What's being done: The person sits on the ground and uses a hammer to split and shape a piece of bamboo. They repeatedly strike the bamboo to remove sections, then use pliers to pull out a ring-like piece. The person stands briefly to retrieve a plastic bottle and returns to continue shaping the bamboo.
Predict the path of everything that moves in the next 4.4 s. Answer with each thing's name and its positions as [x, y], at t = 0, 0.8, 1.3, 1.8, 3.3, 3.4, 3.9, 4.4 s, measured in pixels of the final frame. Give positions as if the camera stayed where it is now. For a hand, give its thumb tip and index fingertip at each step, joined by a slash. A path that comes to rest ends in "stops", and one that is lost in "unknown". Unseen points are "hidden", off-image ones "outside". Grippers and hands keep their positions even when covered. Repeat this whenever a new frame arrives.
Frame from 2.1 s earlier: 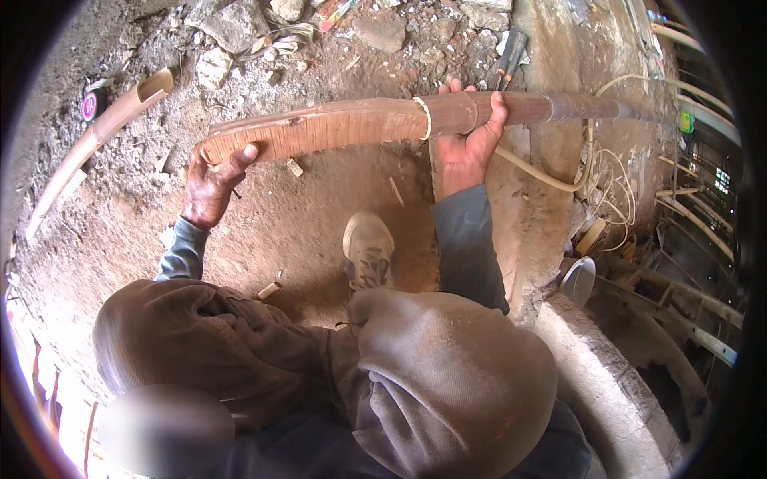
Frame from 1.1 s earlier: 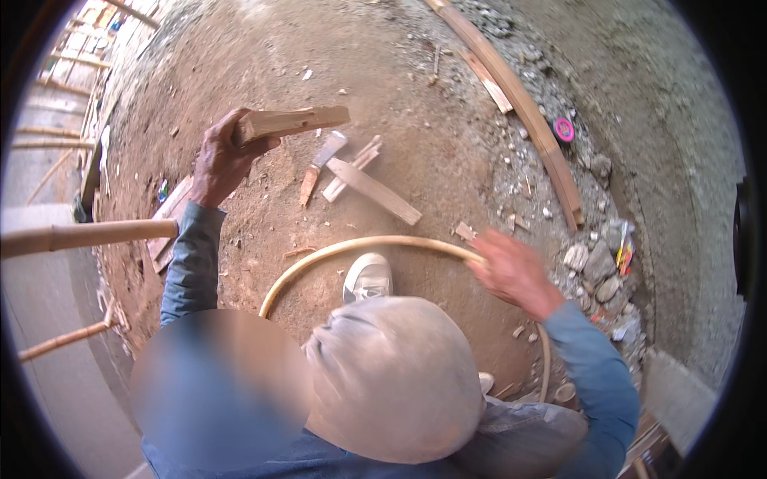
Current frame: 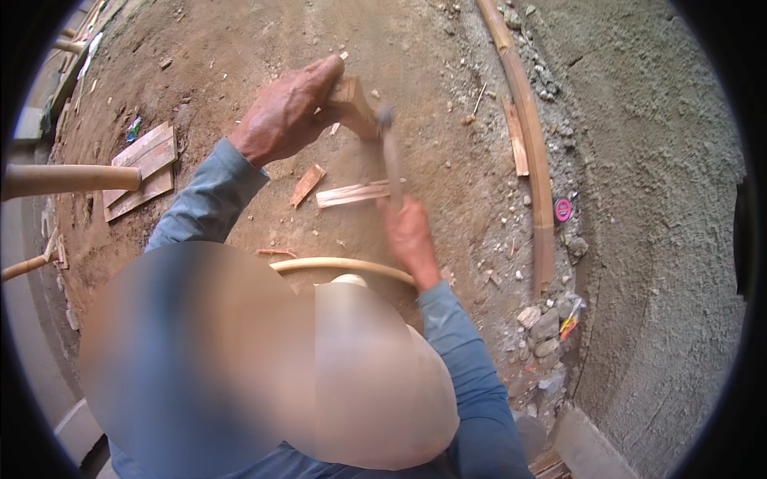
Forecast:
wooden stake: [354, 105] [336, 115] [342, 117] [343, 116] [328, 125] [321, 126] [308, 121] [318, 114]
wooden-handled hatchet hammer: [391, 158] [648, 226] [597, 208] [423, 150] [396, 160] [420, 96] [467, 79] [411, 104]
left hand: [345, 110]/[331, 82] [327, 129]/[310, 96] [330, 128]/[317, 93] [330, 129]/[314, 97] [310, 115]/[290, 90] [303, 129]/[285, 101] [292, 133]/[273, 103] [305, 117]/[285, 87]
right hand: [381, 200]/[387, 207] [478, 175]/[472, 177] [464, 182]/[450, 180] [396, 187]/[398, 188] [384, 185]/[396, 191] [385, 168]/[396, 169] [402, 142]/[409, 169] [378, 174]/[389, 188]

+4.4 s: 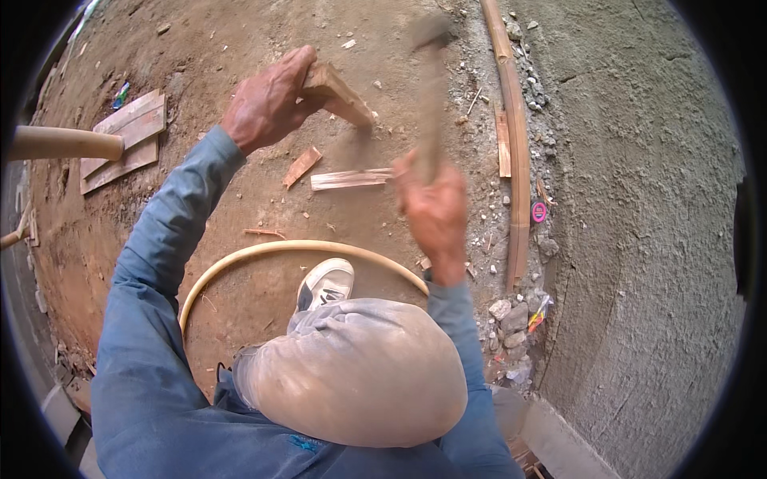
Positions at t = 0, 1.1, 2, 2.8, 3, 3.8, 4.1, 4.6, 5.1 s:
wooden stake: [339, 96] [326, 83] [442, 253] [455, 373] [457, 376] [444, 379] [456, 390] stops
long brown bamboo pole: hidden hidden [480, 435] [466, 455] [466, 454] [451, 451] [450, 442] stops
wooden-handled hatchet hammer: [430, 102] [588, 136] [397, 165] [397, 165] [397, 165] [397, 165] [397, 165] [402, 164] [519, 246]
left hand: [325, 97]/[311, 63] [324, 77]/[305, 59] [413, 191]/[407, 181] [469, 359]/[457, 348] [467, 372]/[465, 349] [447, 383]/[446, 372] [434, 373]/[423, 351] [409, 335]/[399, 331] [404, 334]/[395, 336]
right hand: [396, 164]/[403, 178] [417, 137]/[419, 146] [525, 377]/[527, 371] [444, 415]/[464, 409] [444, 414]/[464, 408] [444, 417]/[465, 410] [485, 384]/[501, 371] [379, 219]/[397, 192] [512, 292]/[516, 288]

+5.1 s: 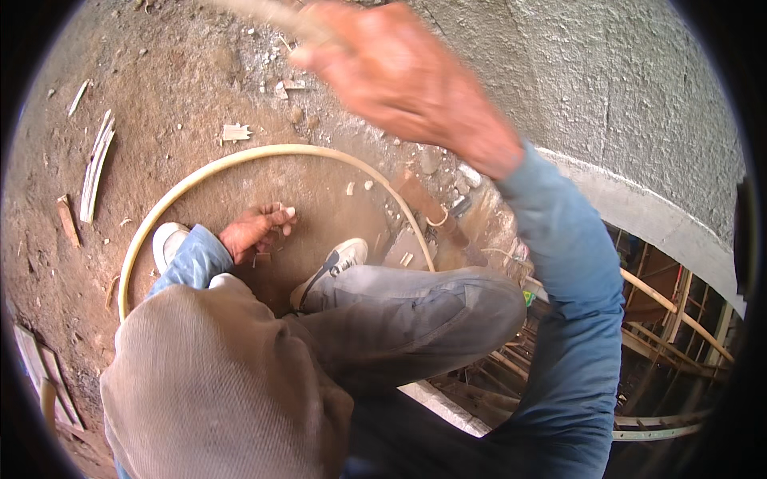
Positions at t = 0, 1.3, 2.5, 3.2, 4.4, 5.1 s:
wooden stake: [418, 196] [418, 196] [382, 189] [476, 401] [495, 435] [473, 428]
long brown bamboo pole: [467, 245] [467, 245] [483, 262] [537, 364] [537, 388] [526, 385]
wooden-handled hatchet hammer: [264, 12] [450, 215] [359, 295] outside [554, 440] [529, 475]
left hand: [293, 212]/[290, 221] [227, 140]/[238, 151] [450, 238]/[436, 237] [561, 372]/[539, 384] [564, 395]/[544, 409] [547, 397]/[528, 407]
right hand: [308, 64]/[318, 55] [421, 259]/[425, 254] [339, 298]/[332, 302] outside/[480, 476] [547, 432]/[539, 430] [526, 446]/[526, 446]

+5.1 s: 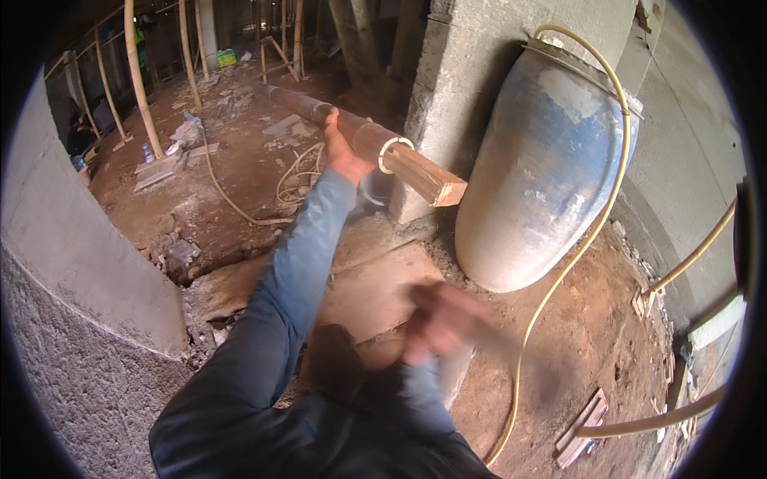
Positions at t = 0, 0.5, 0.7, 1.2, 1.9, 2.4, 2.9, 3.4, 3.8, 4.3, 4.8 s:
wooden stake: [424, 175] [407, 172] [421, 160] [425, 149] [424, 171] [410, 162] [422, 160] [432, 161] [415, 163] [409, 167] [414, 163]
long brown bamboo pole: [326, 115] [318, 118] [328, 110] [335, 104] [330, 114] [332, 116] [334, 113] [347, 114] [340, 118] stops
wooden-handled hatchet hammer: [509, 353] [433, 242] [543, 408] [534, 362] [546, 385] [414, 225] [561, 340] [458, 251] [409, 226] [555, 319] [474, 279]
left hand: [329, 104]/[358, 113] [322, 107]/[355, 118] [331, 98]/[362, 108] [341, 91]/[369, 101] [339, 109]/[368, 119] [334, 107]/[366, 117] [336, 103]/[369, 112] [344, 105]/[373, 114] [340, 109]/[370, 118] [335, 114]/[363, 124] [338, 109]/[366, 118]
right hand: [463, 296]/[462, 291] [385, 284]/[392, 275] [477, 305]/[475, 294] [501, 306]/[490, 310] [436, 276]/[429, 275] [403, 265]/[400, 265] [463, 282]/[463, 274] [473, 281]/[459, 281] [415, 262]/[407, 260] [455, 277]/[447, 273] [399, 256]/[395, 245]

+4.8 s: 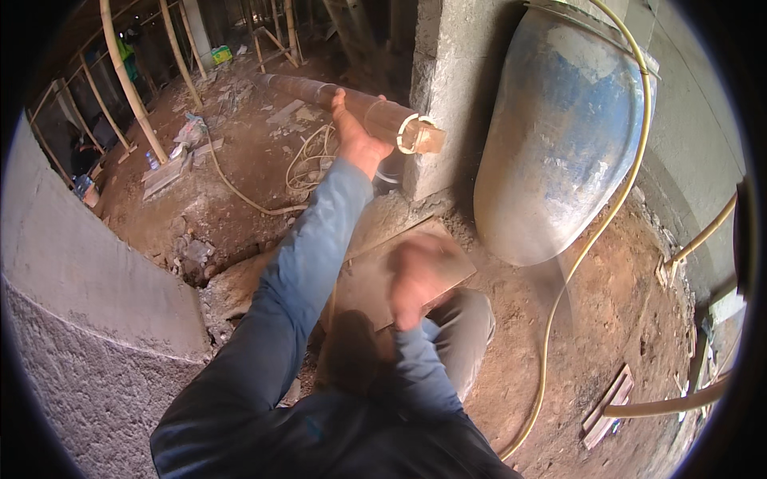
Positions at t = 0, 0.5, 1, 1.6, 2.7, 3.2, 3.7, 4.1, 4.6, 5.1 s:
wooden stake: [423, 138] [407, 146] [396, 153] [396, 179] [378, 185] [368, 259] hidden hidden hidden hidden
long brown bamboo pole: [333, 97] [327, 109] [325, 114] [322, 128] [312, 132] [295, 180] [300, 234] [311, 221] [328, 222] [329, 226]
wooden-handled hatchet hammer: [497, 263] [466, 229] [403, 204] [438, 245] [397, 230] [529, 300] [491, 417] hidden hidden hidden
left hand: [331, 89]/[364, 94] [324, 103]/[356, 108] [325, 105]/[352, 110] [328, 115]/[351, 117] [316, 131]/[338, 135] [341, 203]/[354, 209] [341, 267]/[339, 273] [363, 267]/[360, 274] [362, 271]/[360, 278] [377, 271]/[377, 280]
right hand: [412, 243]/[409, 230] [403, 261]/[399, 259] [369, 241]/[375, 246] [370, 248]/[372, 251] [359, 260]/[361, 261] [495, 331]/[492, 341] [488, 417]/[503, 418] [514, 322]/[512, 320] [499, 314]/[511, 305] [489, 306]/[497, 298]

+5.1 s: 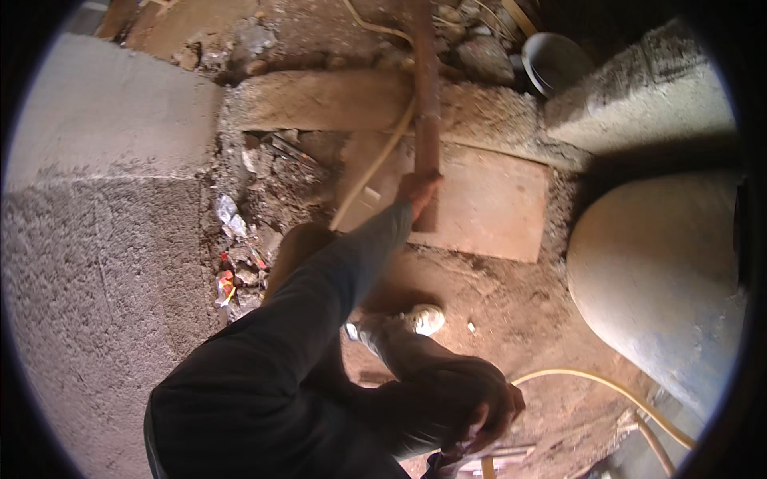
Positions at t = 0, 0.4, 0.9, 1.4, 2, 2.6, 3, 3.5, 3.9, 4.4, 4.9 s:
long brown bamboo pole: [425, 78] [401, 67] outside outside outside outside outside outside hidden hidden hidden
left hand: [440, 176]/[434, 183] [418, 201]/[393, 200] unknown
right hand: [481, 405]/[505, 383] [442, 423]/[455, 410] [423, 425]/[431, 408] [493, 342]/[490, 335] unknown

